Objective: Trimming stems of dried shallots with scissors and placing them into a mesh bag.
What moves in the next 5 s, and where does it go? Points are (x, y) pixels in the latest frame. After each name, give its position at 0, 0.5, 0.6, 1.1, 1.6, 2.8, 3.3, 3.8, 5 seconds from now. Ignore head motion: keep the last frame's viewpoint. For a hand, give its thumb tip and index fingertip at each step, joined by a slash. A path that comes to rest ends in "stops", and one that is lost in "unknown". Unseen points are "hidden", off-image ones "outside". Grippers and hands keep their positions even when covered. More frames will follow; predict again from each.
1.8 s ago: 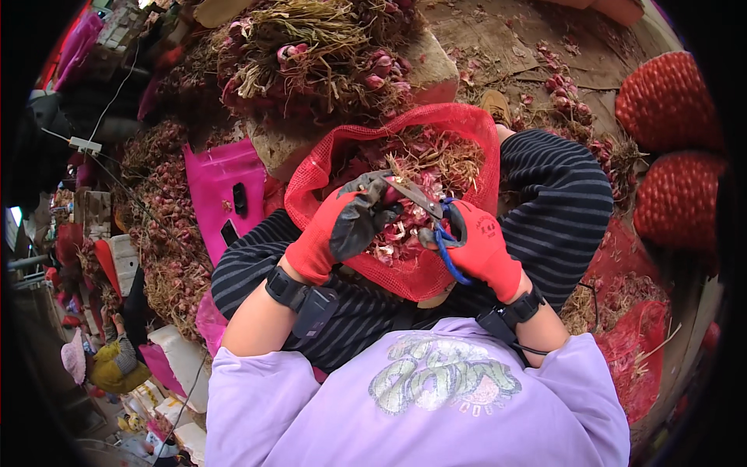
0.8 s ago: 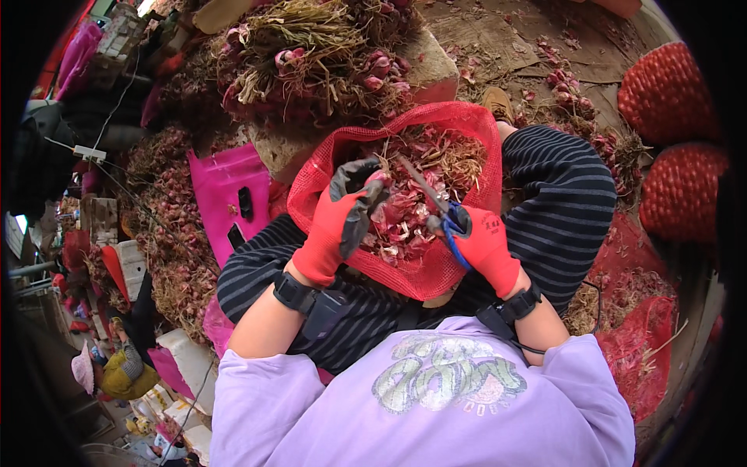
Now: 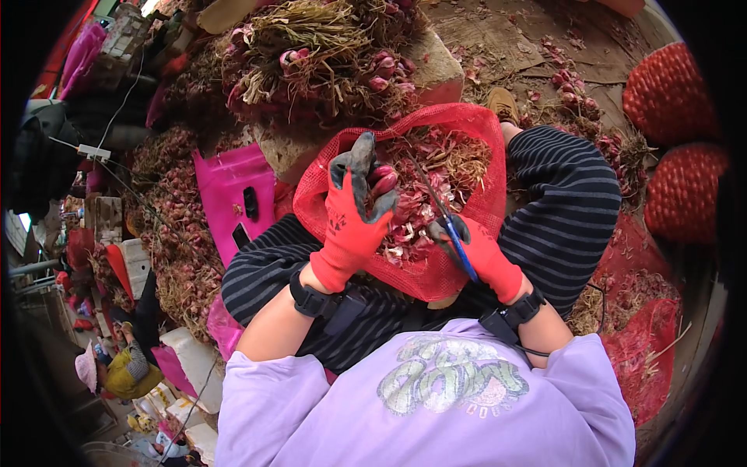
blue-handled scissors: (446, 218) (452, 205) (465, 202) (454, 200) (509, 95) (459, 154) (459, 140) (435, 164) (437, 165)
purple shallot: (383, 179) (296, 198) (212, 239) hidden hidden hidden hidden hidden hidden
purple shallot: hidden hidden hidden hidden hidden (392, 164) (400, 182) (396, 184) (403, 189)
left hand: (393, 199)/(371, 143) (311, 208)/(306, 174) (220, 247)/(210, 218) (244, 311)/(234, 301) (393, 116)/(388, 88) (385, 162)/(399, 156) (394, 194)/(394, 161) (386, 191)/(388, 166) (405, 205)/(401, 183)
right hand: (435, 239)/(440, 233) (441, 227)/(438, 226) (456, 220)/(451, 218) (451, 230)/(457, 199) (506, 120)/(524, 100) (442, 172)/(433, 147) (434, 166)/(420, 155) (415, 203)/(404, 180) (425, 189)/(416, 183)

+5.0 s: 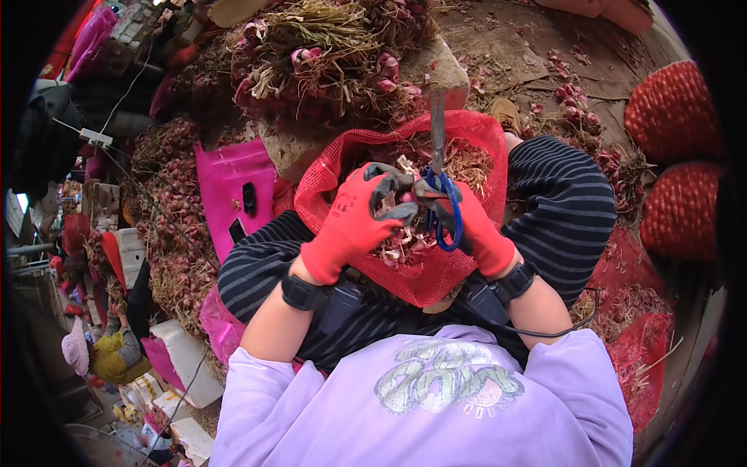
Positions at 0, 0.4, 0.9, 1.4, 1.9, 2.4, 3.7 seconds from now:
blue-handled scissors: (438, 170) (460, 164) (463, 160) (458, 164) (473, 154) (453, 163) (457, 163)
purple shallot: (403, 193) (421, 185) (426, 178) (417, 187) (428, 186) (418, 185) (408, 184)
left hand: (403, 208)/(401, 186) (405, 221)/(406, 203) (403, 197)/(406, 200) (410, 226)/(408, 212) (411, 217)/(412, 207) (413, 224)/(413, 206) (404, 196)/(402, 173)
right hand: (424, 193)/(415, 187) (444, 173)/(435, 170) (438, 177)/(429, 170) (433, 185)/(427, 177) (454, 172)/(438, 169) (436, 179)/(426, 177) (427, 190)/(423, 176)

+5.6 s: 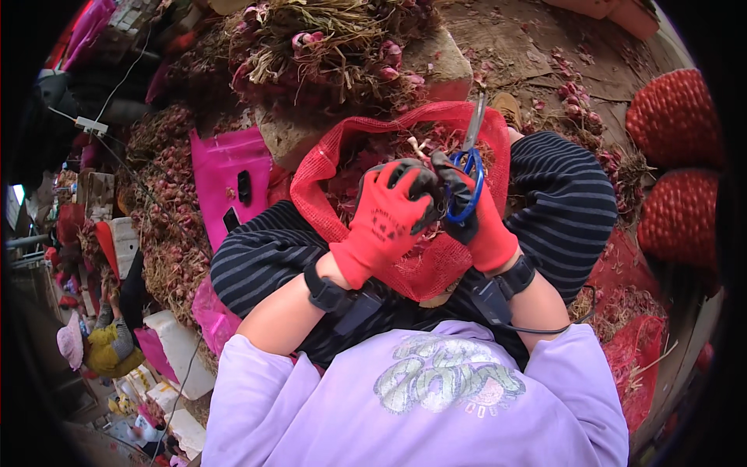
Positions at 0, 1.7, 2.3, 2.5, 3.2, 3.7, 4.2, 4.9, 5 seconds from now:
blue-handled scissors: (468, 152) (410, 181) (416, 179) (418, 184) (417, 187) (418, 172) (418, 182) (474, 145) (474, 145)
purple shallot: (427, 170) (363, 160) (350, 146) (353, 149) (345, 139) (350, 151) (343, 141) hidden hidden
left hand: (422, 222)/(428, 202) (338, 146)/(364, 140) (324, 136)/(342, 127) (336, 142)/(350, 124) (354, 157)/(334, 113) (327, 142)/(345, 138) (327, 138)/(336, 122) (198, 336)/(195, 331) (241, 351)/(243, 350)
right hand: (460, 174)/(436, 163) (409, 203)/(426, 179) (410, 203)/(428, 188) (416, 202)/(432, 192) (410, 210)/(420, 204) (408, 199)/(421, 180) (416, 203)/(429, 195) (452, 167)/(454, 151) (452, 168)/(454, 154)

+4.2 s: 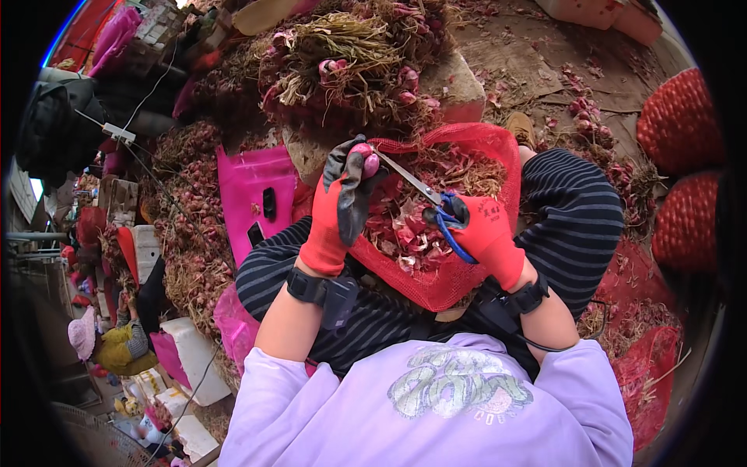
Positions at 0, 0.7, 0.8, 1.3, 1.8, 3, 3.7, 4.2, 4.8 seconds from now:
blue-handled scissors: (434, 198) (485, 163) (485, 163) (478, 150) (456, 137) (377, 120) (360, 108) (345, 118) (341, 128)
purple shallot: hidden hidden hidden hidden (336, 68) (291, 104) (282, 123) (288, 126) (289, 137)
bundle of dried shallots: (333, 63) (333, 63) (333, 63) (333, 63) (336, 49) (323, 75) (320, 77) (318, 79) (318, 85)
left hand: (351, 157)/(359, 142) (218, 339)/(215, 335) (259, 358)/(261, 357) (222, 278)/(216, 268) (347, 70)/(329, 66) (299, 100)/(298, 86) (274, 108)/(280, 98) (275, 110)/(279, 97) (283, 118)/(289, 103)
right hand: (432, 218)/(445, 212) (465, 184)/(467, 169) (465, 184)/(467, 172) (463, 179)/(466, 161) (457, 166)/(474, 137) (375, 131)/(397, 153) (358, 115)/(383, 141) (340, 131)/(350, 140) (337, 139)/(355, 163)

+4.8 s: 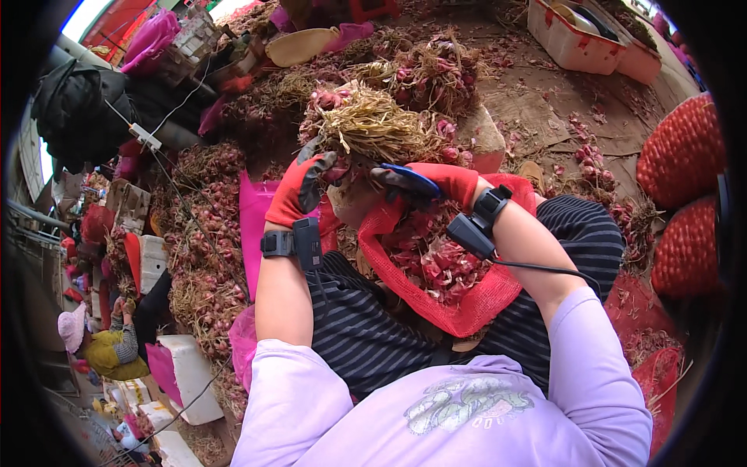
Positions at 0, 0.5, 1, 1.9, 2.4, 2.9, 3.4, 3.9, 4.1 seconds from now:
blue-handled scissors: (385, 168) (414, 181) (520, 216) (504, 225) (524, 217) (494, 230) (505, 218) (465, 260) (463, 263)
purple shallot: (334, 170) (328, 156) (474, 235) (471, 250) (484, 233) (454, 245) (451, 252) (429, 238) (427, 240)
left hand: (332, 153)/(336, 139) (330, 166)/(326, 134) (477, 251)/(464, 195) (467, 242)/(467, 232) (443, 231)/(432, 202) (453, 261)/(446, 240) (455, 261)/(455, 244) (426, 246)/(429, 235) (427, 251)/(431, 236)
right hand: (384, 177)/(392, 202) (410, 192)/(430, 210) (507, 241)/(492, 225) (484, 246)/(476, 234) (493, 237)/(492, 219) (472, 252)/(474, 235) (478, 234)/(474, 226) (465, 281)/(475, 263) (463, 282)/(471, 270)

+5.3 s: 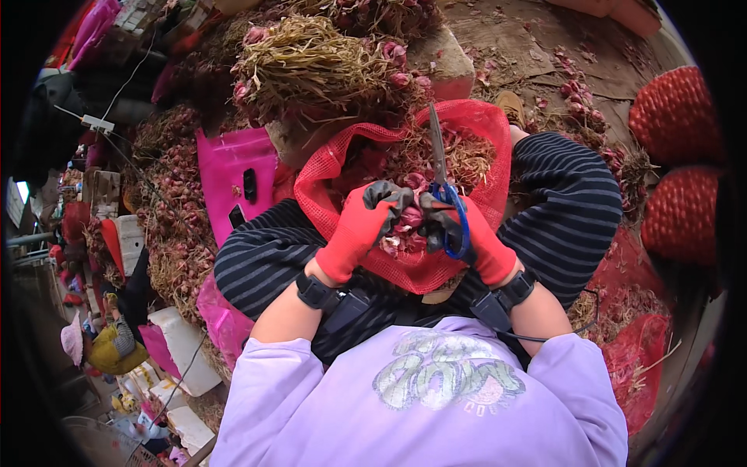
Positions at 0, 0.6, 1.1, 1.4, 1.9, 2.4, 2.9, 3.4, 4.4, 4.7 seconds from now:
blue-handled scissors: (442, 180) (447, 177) (455, 178) (423, 195) (463, 167) (460, 181) (478, 166) (463, 168) (457, 168) (421, 206)
purple shallot: (410, 215) (423, 209) (419, 212) (413, 209) (438, 189) (430, 204) (454, 178) (429, 194) (402, 179) (401, 183)
left hand: (395, 200)/(399, 200) (409, 212)/(407, 205) (398, 205)/(400, 209) (404, 201)/(405, 202) (415, 203)/(418, 181) (410, 196)/(412, 200) (423, 216)/(416, 186) (417, 218)/(410, 211) (399, 206)/(398, 168) (402, 193)/(403, 181)
right hand: (427, 208)/(418, 207) (440, 188)/(425, 194) (431, 199)/(425, 194) (423, 215)/(425, 196) (453, 182)/(440, 185) (438, 190)/(431, 196) (464, 169)/(451, 169) (439, 189)/(434, 189) (437, 191)/(438, 182) (427, 215)/(429, 198)

